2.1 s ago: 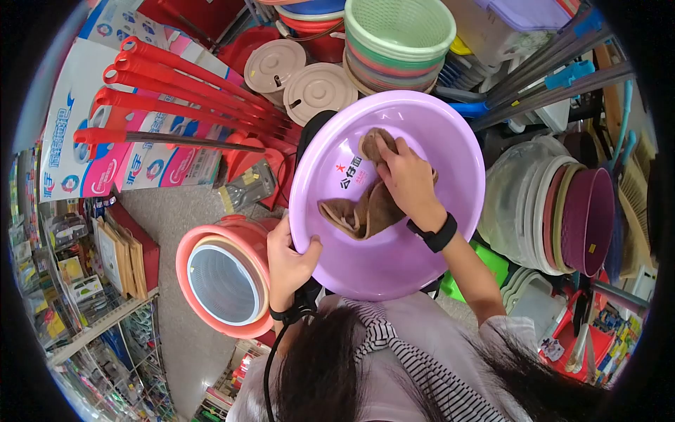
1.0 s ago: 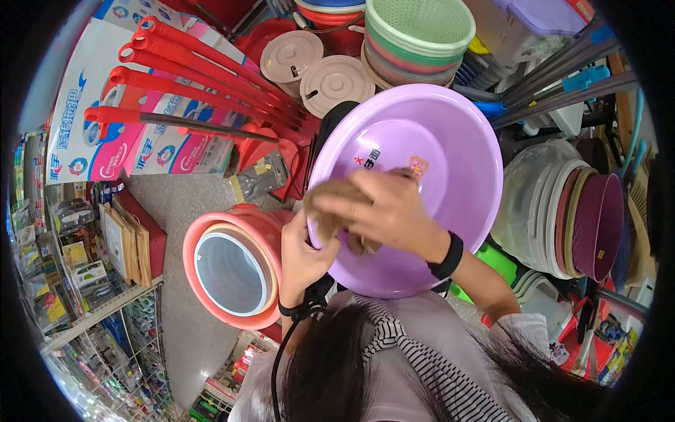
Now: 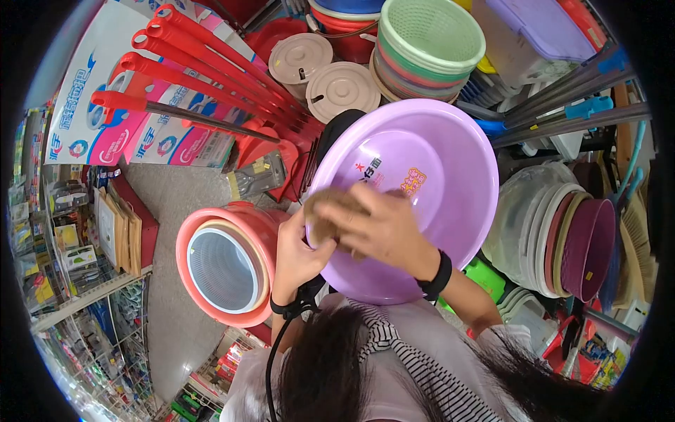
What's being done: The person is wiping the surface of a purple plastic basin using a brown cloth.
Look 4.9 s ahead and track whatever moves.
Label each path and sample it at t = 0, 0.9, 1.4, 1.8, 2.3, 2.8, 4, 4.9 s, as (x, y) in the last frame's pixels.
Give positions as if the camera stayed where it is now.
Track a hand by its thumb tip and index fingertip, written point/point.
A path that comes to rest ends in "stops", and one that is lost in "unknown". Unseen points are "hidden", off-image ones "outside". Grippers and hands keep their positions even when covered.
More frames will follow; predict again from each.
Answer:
purple plastic basin: (402, 200) (403, 199) (406, 199) (422, 204) (409, 199) (413, 199) (407, 204) (428, 203)
brown cloth: (337, 216) (408, 169) (408, 163) (395, 178) (452, 192) (354, 182) (411, 160) (411, 167)
left hand: (326, 236)/(325, 205) (328, 233)/(327, 208) (311, 214)/(300, 194) (320, 208)/(321, 203) (326, 211)/(322, 201) (337, 231)/(331, 209) (317, 202)/(320, 195) (362, 227)/(351, 218)
right hand: (343, 231)/(324, 209) (435, 141)/(434, 105) (427, 141)/(426, 97) (401, 184)/(381, 158) (458, 197)/(455, 157) (363, 196)/(338, 160) (419, 142)/(417, 99) (422, 150)/(421, 111)

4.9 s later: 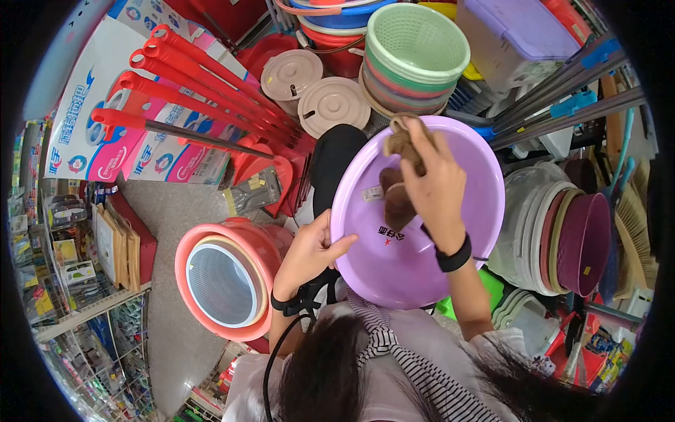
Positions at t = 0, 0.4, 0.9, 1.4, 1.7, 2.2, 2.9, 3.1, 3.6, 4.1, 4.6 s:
purple plastic basin: (418, 211) (406, 214) (408, 217) (405, 216) (409, 217) (399, 211) (406, 214) (402, 215) (402, 213) (386, 204) (385, 202)
brown cloth: (399, 177) (390, 195) (401, 186) (409, 190) (410, 186) (394, 189) (425, 185) (458, 214) (464, 269) (452, 243) (378, 191)
left hand: (355, 237)/(344, 229) (338, 245)/(333, 229) (335, 204)/(327, 203) (332, 235)/(324, 235) (328, 198)/(327, 196) (319, 230)/(313, 229) (314, 220)/(316, 220) (312, 240)/(314, 242) (309, 239)/(311, 241) (290, 235)/(299, 230) (311, 239)/(306, 220)
right hand: (409, 160)/(406, 123) (399, 172)/(393, 134) (409, 161)/(417, 118) (420, 161)/(419, 122) (424, 159)/(426, 118) (406, 157)/(402, 117) (446, 161)/(450, 121) (484, 193)/(494, 161) (489, 255)/(494, 251) (477, 240)/(476, 206) (371, 170)/(381, 138)

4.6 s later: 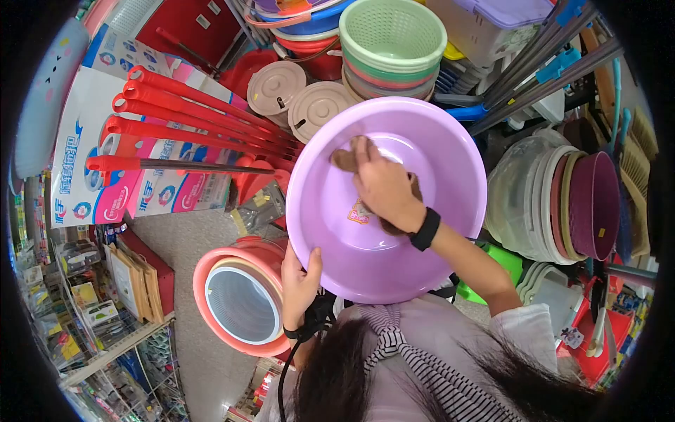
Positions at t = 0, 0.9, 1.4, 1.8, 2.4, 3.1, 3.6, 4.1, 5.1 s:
purple plastic basin: (386, 199) (390, 199) (392, 197) (392, 201) (398, 205) (397, 201) (399, 197) (399, 198) (402, 203)
brown cloth: (378, 190) (379, 206) (394, 196) (406, 209) (353, 246) (361, 196) (371, 200) (389, 198) (385, 205)
left hand: (319, 248)/(312, 230) (317, 244)/(312, 226) (321, 243)/(317, 228) (320, 244)/(318, 230) (325, 245)/(318, 229) (321, 243)/(317, 227) (327, 242)/(319, 222) (325, 244)/(322, 230) (333, 251)/(327, 234)
right hand: (367, 170)/(371, 137) (365, 176)/(342, 153) (384, 153)/(368, 134) (417, 159)/(417, 156) (366, 247)/(358, 238) (361, 165)/(360, 140) (365, 170)/(358, 154) (404, 153)/(396, 137) (404, 158)/(409, 146)

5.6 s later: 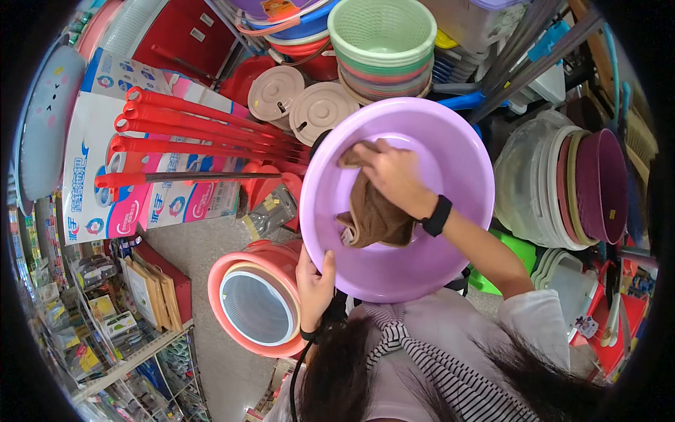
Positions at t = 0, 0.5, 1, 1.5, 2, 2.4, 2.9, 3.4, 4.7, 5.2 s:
purple plastic basin: (398, 199) (395, 193) (396, 194) (396, 193) (397, 191) (396, 195) (397, 194) (392, 191) stops
brown cloth: (374, 203) (365, 205) (405, 203) (355, 220) (354, 208) (395, 241) (403, 160) (376, 187) (384, 180) (389, 181)
left hand: (328, 250)/(323, 235) (331, 244)/(326, 228) (330, 243)/(326, 230) (328, 241)/(323, 226) (329, 239)/(326, 224) (325, 238)/(320, 222) (327, 238)/(323, 221) (316, 240)/(315, 224) stops
right hand: (361, 172)/(354, 154) (352, 167)/(353, 150) (424, 155)/(422, 160) (379, 232)/(379, 232) (372, 192)/(360, 183) (407, 223)/(401, 217) (418, 130)/(415, 90) (343, 229)/(316, 203) (374, 146)/(378, 140) (389, 148)/(376, 128)

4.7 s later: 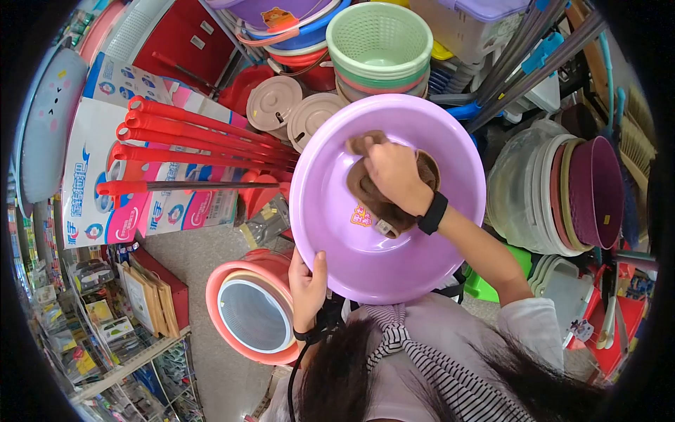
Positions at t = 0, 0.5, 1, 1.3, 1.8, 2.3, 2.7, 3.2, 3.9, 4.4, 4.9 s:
brown cloth: (382, 192) (387, 194) (382, 193) (384, 195) (392, 196) (390, 265) (373, 210) (338, 216) (360, 195) (368, 200) (364, 212)
right hand: (373, 159)/(377, 153) (387, 161)/(375, 141) (359, 180)/(352, 154) (380, 169)/(375, 144) (395, 161)/(388, 146) (396, 259)/(394, 254) (382, 187)/(383, 147) (329, 206)/(329, 183) (366, 148)/(370, 136) (370, 150)/(374, 144) (349, 179)/(353, 173)

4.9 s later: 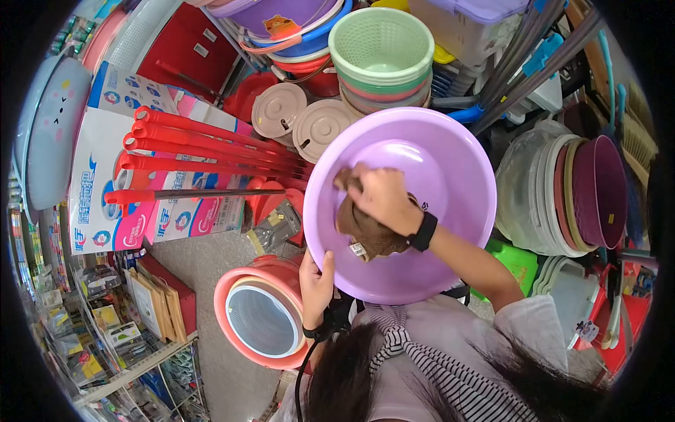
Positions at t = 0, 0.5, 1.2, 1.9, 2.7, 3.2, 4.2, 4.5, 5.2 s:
purple plastic basin: (400, 205) (402, 209) (424, 212) (417, 211) (407, 211) (408, 210) (406, 215) (402, 215) (402, 206)
brown cloth: (369, 218) (388, 208) (410, 219) (397, 214) (391, 229) (394, 225) (390, 272) (384, 217) (358, 220)
left hand: (331, 252)/(329, 239) (331, 258)/(314, 232) (366, 290)/(373, 271) (336, 229)/(340, 228) (317, 237)/(323, 241) (321, 237)/(326, 243) (325, 249)/(331, 259) (318, 250)/(323, 255) (322, 249)/(327, 248)
right hand: (354, 186)/(358, 180) (395, 160)/(404, 157) (383, 192)/(378, 180) (387, 174)/(388, 164) (354, 227)/(352, 217) (356, 229)/(352, 218) (395, 249)/(395, 248) (392, 180)/(392, 162) (355, 183)/(362, 175)

